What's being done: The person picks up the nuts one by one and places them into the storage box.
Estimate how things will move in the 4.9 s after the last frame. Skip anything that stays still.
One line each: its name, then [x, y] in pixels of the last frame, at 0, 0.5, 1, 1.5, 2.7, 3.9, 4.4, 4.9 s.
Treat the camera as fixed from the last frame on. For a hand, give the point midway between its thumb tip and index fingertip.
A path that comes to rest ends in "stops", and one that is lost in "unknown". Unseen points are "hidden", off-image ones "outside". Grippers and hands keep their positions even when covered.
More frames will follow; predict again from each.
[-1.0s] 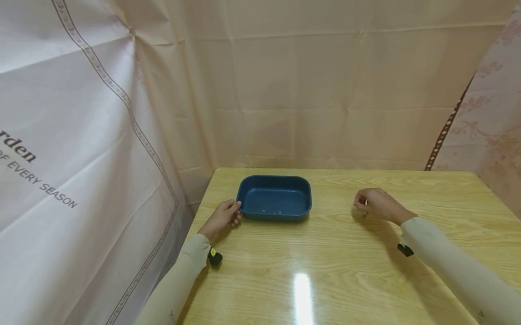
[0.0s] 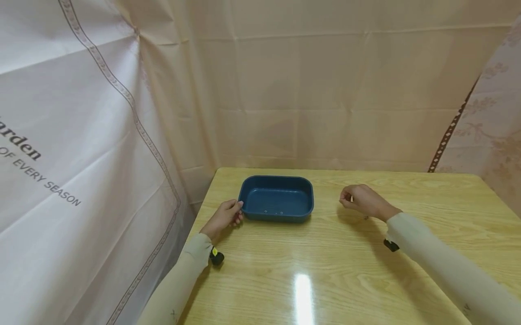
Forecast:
small metal nut: [340, 201] [329, 199] [319, 197] [306, 197] [295, 208] hidden hidden hidden
right hand: [342, 202] [331, 199] [320, 198] [308, 200] [296, 211] [303, 203] [314, 202] [329, 204]

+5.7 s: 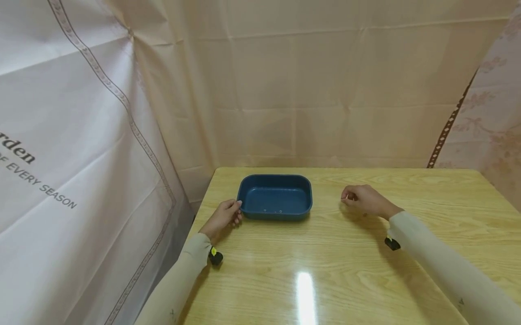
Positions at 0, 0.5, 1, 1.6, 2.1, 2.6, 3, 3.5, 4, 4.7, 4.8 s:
small metal nut: [364, 206] [364, 206] [364, 206] [364, 206] [365, 208] [364, 209] [365, 209] [361, 205] [355, 202] [344, 200] [342, 200]
right hand: [344, 201] [358, 201] [368, 205] [365, 205] [365, 207] [365, 208] [366, 208] [363, 206] [356, 203] [344, 201] [343, 201]

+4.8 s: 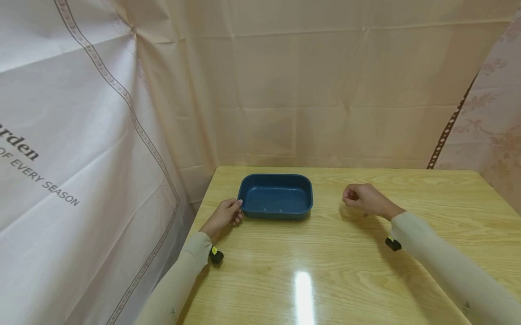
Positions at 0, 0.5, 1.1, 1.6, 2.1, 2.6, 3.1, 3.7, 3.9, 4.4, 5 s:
small metal nut: [343, 200] [337, 199] [327, 198] [321, 199] [315, 200] [310, 201] [307, 203] [285, 206] [277, 207] [260, 209] [260, 209]
right hand: [344, 200] [337, 200] [328, 199] [321, 200] [316, 201] [312, 203] [309, 204] [309, 205] [313, 204] [328, 204] [349, 206]

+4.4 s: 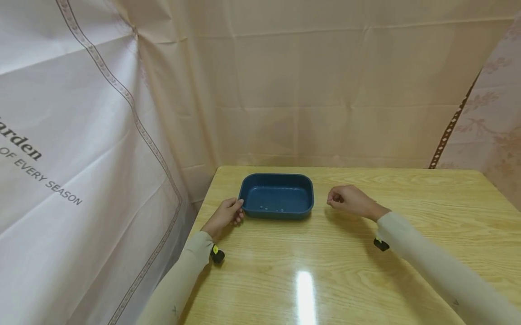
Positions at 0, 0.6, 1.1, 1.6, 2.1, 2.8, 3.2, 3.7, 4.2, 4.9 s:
right hand: [329, 203] [350, 205] [365, 210] [369, 214] [367, 215] [370, 216] [370, 217] [370, 212] [366, 211] [361, 208]

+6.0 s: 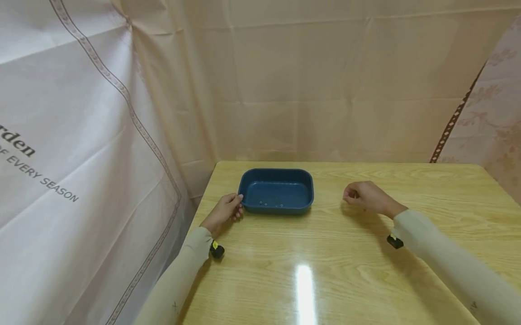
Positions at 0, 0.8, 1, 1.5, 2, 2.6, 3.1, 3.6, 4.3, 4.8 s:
small metal nut: [344, 199] [333, 197] [331, 197] [323, 196] [314, 195] [302, 195] [295, 195] [291, 196] [290, 198] [299, 205]
right hand: [346, 199] [335, 198] [332, 198] [324, 196] [315, 196] [304, 196] [296, 197] [292, 198] [290, 199] [296, 196]

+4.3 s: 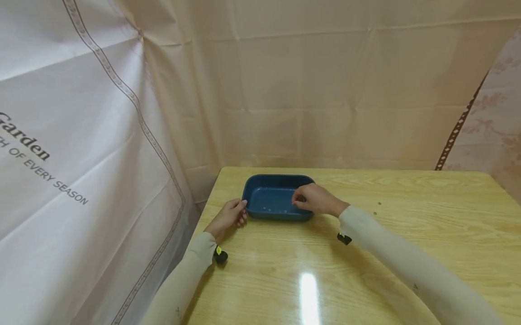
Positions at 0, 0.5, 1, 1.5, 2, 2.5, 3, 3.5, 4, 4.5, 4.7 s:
small metal nut: [294, 203] [303, 210] stops
right hand: [294, 204] [300, 202] [311, 199] [324, 199] [338, 200] [357, 196] [378, 198] [379, 204] [383, 206] stops

